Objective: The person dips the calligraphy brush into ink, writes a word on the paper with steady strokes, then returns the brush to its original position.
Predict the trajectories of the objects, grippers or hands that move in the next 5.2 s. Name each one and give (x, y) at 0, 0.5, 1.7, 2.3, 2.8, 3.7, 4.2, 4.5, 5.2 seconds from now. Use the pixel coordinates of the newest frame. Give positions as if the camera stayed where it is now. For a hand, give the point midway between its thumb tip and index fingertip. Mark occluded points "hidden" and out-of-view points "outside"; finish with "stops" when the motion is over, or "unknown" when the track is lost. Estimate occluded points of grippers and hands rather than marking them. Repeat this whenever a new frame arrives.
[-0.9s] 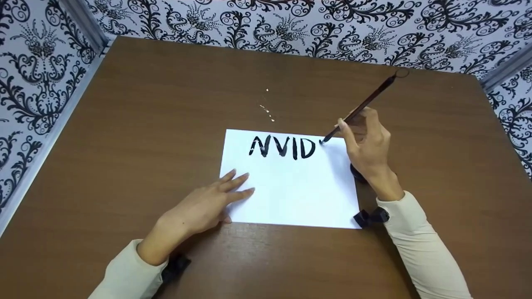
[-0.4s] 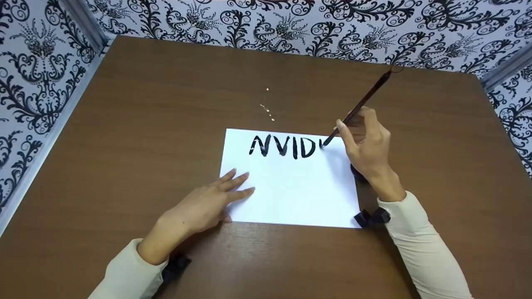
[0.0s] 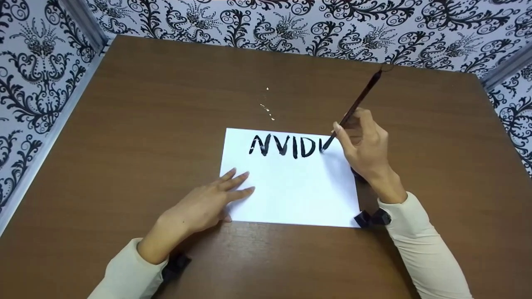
dark brown calligraphy brush: (352, 110) (346, 114) (375, 102) (370, 104) (364, 107) (356, 112) (376, 102) (373, 104) (370, 105)
right hand: (342, 123) (338, 126) (362, 114) (358, 115) (354, 117) (348, 125) (363, 114) stops

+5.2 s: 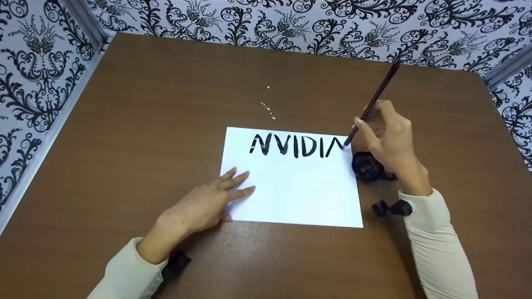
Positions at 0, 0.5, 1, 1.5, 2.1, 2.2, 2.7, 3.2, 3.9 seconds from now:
dark brown calligraphy brush: (372, 105) (371, 107) (385, 99) (369, 105) (372, 104) (374, 103) (376, 103) (376, 101) (426, 119)
right hand: (363, 117) (365, 119) (372, 115) (359, 117) (362, 116) (363, 116) (366, 116) (367, 115) (421, 122)

